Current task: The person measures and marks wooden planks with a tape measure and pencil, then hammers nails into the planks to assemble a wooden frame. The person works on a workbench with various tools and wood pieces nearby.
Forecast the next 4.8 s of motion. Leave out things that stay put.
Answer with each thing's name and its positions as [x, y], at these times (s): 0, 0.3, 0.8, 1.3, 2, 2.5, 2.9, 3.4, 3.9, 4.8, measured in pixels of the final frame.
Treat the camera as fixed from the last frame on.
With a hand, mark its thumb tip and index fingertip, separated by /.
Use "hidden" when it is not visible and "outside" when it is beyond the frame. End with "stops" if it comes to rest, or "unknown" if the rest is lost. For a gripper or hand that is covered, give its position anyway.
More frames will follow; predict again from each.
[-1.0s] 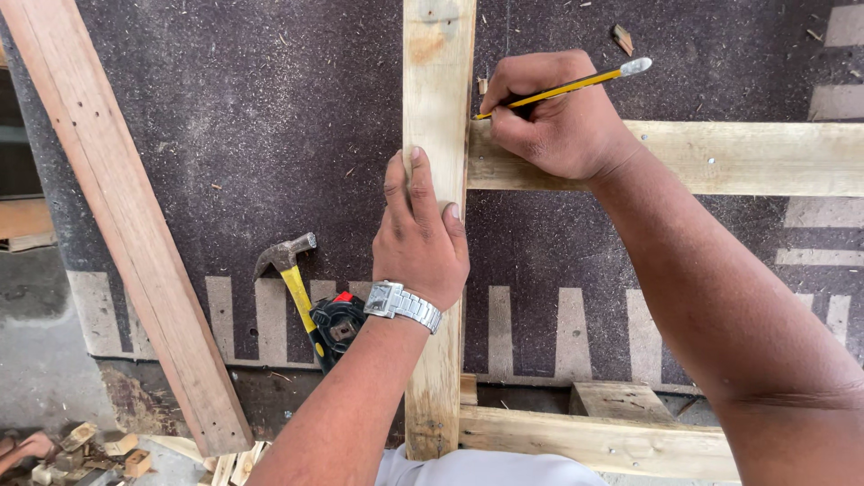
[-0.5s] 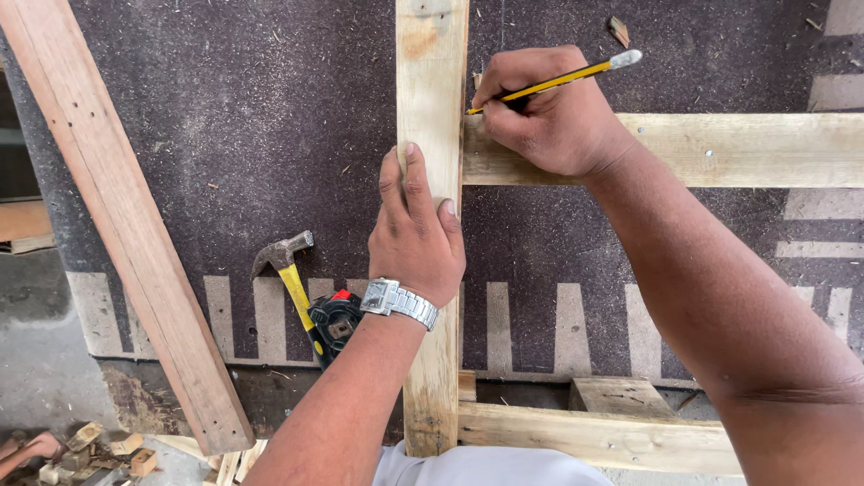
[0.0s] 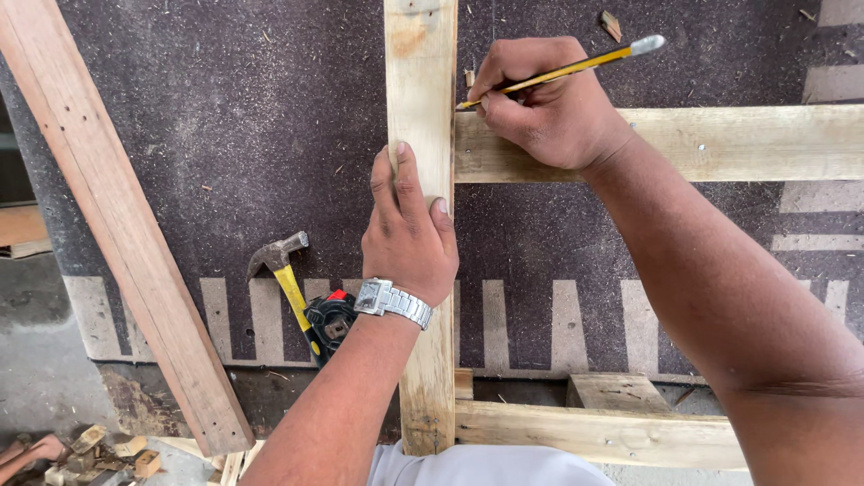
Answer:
yellow and black pencil: [559, 73] [557, 74] [581, 44] [577, 270] [574, 285] stops
yellow-handled claw hammer: [292, 294] [292, 294] [292, 294] [292, 294] [292, 294] [292, 294] [297, 301] [289, 347] [166, 462] hidden
left hand: [436, 203]/[398, 142] [435, 203]/[398, 141] [434, 205]/[397, 143] [435, 195]/[398, 137] [295, 372]/[267, 336] [239, 379]/[165, 341] [215, 366]/[130, 313] [128, 362]/[75, 326] outside outside
right hand: [482, 103]/[477, 103] [484, 102]/[475, 102] [496, 65]/[489, 67] [599, 310]/[610, 297] [412, 390]/[414, 358] [279, 340]/[294, 300] [293, 337]/[300, 302] [303, 386]/[296, 345] outside/[182, 472] outside

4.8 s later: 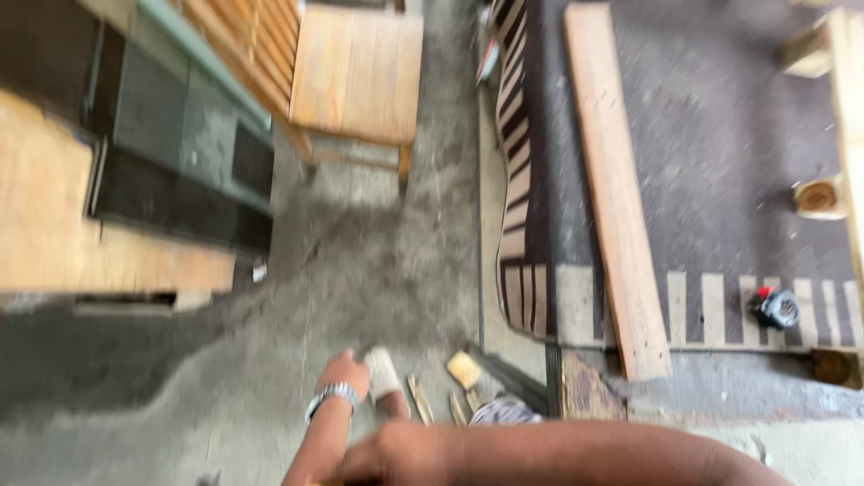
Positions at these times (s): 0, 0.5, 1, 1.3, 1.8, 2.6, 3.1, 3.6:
yellow-handled claw hammer: hidden hidden [501, 69] [622, 173] [586, 222] [538, 226] [498, 224] [499, 224]
wooden nail box: outside outside outside outside outside [794, 6] [765, 23] [765, 23]
left hand: [371, 356]/[357, 345] [400, 254]/[390, 254] [520, 61]/[515, 62] outside outside outside [739, 27]/[776, 41] [763, 9]/[796, 22]
right hand: [363, 485]/[342, 482] [411, 283]/[381, 295] [546, 115]/[522, 83] [616, 199]/[633, 176] [558, 218]/[586, 232] [521, 223]/[538, 245] [489, 205]/[504, 234] [496, 206]/[512, 233]

